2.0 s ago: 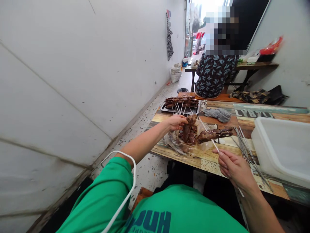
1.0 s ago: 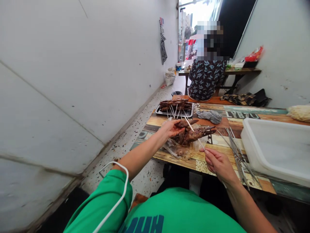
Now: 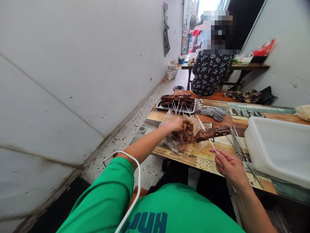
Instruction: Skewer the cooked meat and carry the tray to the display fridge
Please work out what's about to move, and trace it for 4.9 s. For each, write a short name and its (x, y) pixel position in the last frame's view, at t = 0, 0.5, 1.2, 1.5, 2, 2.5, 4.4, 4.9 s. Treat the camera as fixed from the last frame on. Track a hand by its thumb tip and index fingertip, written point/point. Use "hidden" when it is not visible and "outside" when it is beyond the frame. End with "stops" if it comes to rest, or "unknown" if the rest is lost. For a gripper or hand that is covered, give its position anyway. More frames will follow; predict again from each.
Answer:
metal skewer: (215, 150) (216, 149) (216, 150) (214, 150) (214, 152) (200, 155) (203, 153) (202, 152)
long brown piece of cooked meat: (212, 133) (213, 132) (212, 133) (209, 132) (209, 134) (194, 138) (197, 137) (196, 135)
long brown piece of cooked meat: hidden hidden (184, 125) (184, 120) (182, 121) (176, 123) hidden (184, 115)
left hand: (182, 130)/(185, 127) (188, 144)/(190, 140) (183, 139)/(186, 136) (181, 124)/(182, 122) (175, 122)/(180, 120) (175, 118)/(174, 117) unknown
right hand: (214, 152)/(209, 151) (215, 151)/(210, 150) (214, 151)/(208, 149) (213, 151)/(207, 149) (212, 151)/(205, 150) (198, 154)/(192, 154) (203, 154)/(197, 153) (201, 152)/(196, 152)

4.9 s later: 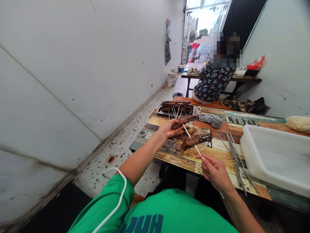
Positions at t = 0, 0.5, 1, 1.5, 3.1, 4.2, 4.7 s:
metal skewer: (201, 157) (201, 155) (201, 150) (200, 148) hidden hidden hidden
long brown piece of cooked meat: (195, 140) (195, 139) (196, 135) (195, 134) (182, 107) hidden hidden
long brown piece of cooked meat: (184, 120) (185, 120) (190, 122) (192, 124) (179, 103) hidden hidden
left hand: (178, 122)/(178, 119) (180, 121)/(180, 117) (185, 124)/(185, 120) (185, 126)/(186, 122) (185, 133)/(185, 129) (183, 135)/(187, 132) (179, 144)/(179, 142)
right hand: (200, 157)/(195, 157) (200, 154)/(196, 154) (199, 150)/(196, 151) (198, 148)/(195, 148) (168, 106)/(170, 108) unknown

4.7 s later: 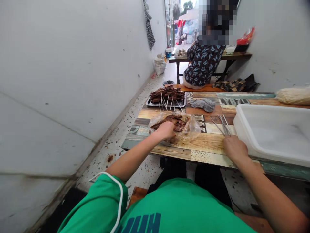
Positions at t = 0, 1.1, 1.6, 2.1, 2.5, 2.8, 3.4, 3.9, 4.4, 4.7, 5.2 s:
metal skewer: hidden (208, 149) (209, 147) (205, 153) (209, 156) (207, 149) (207, 145) (208, 147) (211, 149) stops
left hand: (174, 134)/(173, 133) (177, 120)/(178, 120) (175, 110)/(174, 108) unknown
right hand: (231, 142)/(227, 144) (203, 141)/(199, 140) (203, 141)/(197, 139) (195, 143)/(191, 143) (199, 146)/(193, 143) (200, 142)/(195, 139) (200, 136)/(194, 134) (201, 139)/(195, 136) (203, 140)/(197, 138) stops

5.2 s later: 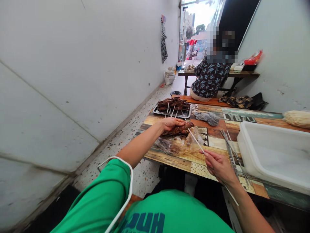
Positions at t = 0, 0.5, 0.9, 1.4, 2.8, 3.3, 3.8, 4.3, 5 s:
metal skewer: (211, 162) (211, 164) (212, 163) (213, 165) (221, 170) (219, 170) (215, 167) (207, 165) (203, 157)
right hand: (204, 153)/(197, 151) (205, 155)/(198, 153) (205, 155)/(199, 152) (206, 156)/(199, 153) (209, 157)/(203, 155) (209, 156)/(202, 154) (205, 154)/(199, 154) (200, 154)/(194, 153) (196, 146)/(191, 145)

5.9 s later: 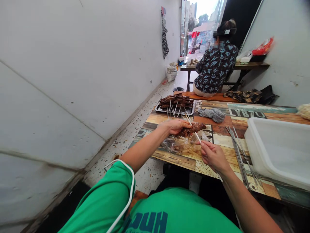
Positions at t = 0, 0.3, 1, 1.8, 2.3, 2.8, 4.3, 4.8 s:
metal skewer: (204, 150) (211, 147) (213, 158) (212, 162) (214, 163) (215, 161) (212, 159) (208, 151)
tapered brown piece of cooked meat: (190, 129) (198, 128) (198, 138) (196, 141) (197, 140) (198, 140) (198, 137) (197, 132)
brown piece of cooked meat: hidden hidden hidden (180, 126) (181, 123) (183, 124) (186, 123) (190, 125)
left hand: (194, 128)/(195, 128) (176, 129)/(178, 130) unknown
right hand: (199, 143)/(194, 142) (206, 143)/(202, 142) (207, 153)/(202, 151) (207, 157)/(202, 156) (209, 157)/(203, 156) (210, 157)/(204, 156) (208, 154)/(202, 153) (206, 149)/(201, 149)

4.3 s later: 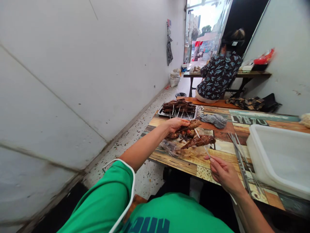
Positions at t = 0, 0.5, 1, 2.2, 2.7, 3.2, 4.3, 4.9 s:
metal skewer: (213, 164) (209, 156) (208, 155) (189, 115) hidden hidden hidden hidden
tapered brown piece of cooked meat: (199, 142) (199, 137) (197, 136) (179, 106) hidden hidden hidden hidden
brown piece of cooked meat: (188, 127) (191, 129) (190, 129) (178, 102) hidden hidden hidden hidden
metal skewer: hidden hidden hidden hidden hidden hidden (237, 160) (220, 157)
left hand: (190, 125)/(195, 124) (195, 129)/(196, 127) (194, 128)/(193, 127) (185, 138)/(188, 137) (180, 138)/(185, 138) (176, 135)/(178, 135) (177, 128)/(178, 126) (179, 134)/(177, 132)
right hand: (209, 159)/(203, 158) (207, 154)/(202, 153) (204, 152)/(200, 151) (179, 106)/(180, 109) (194, 107)/(196, 116) (243, 172)/(241, 173) (237, 155)/(238, 159) (217, 155)/(214, 151)

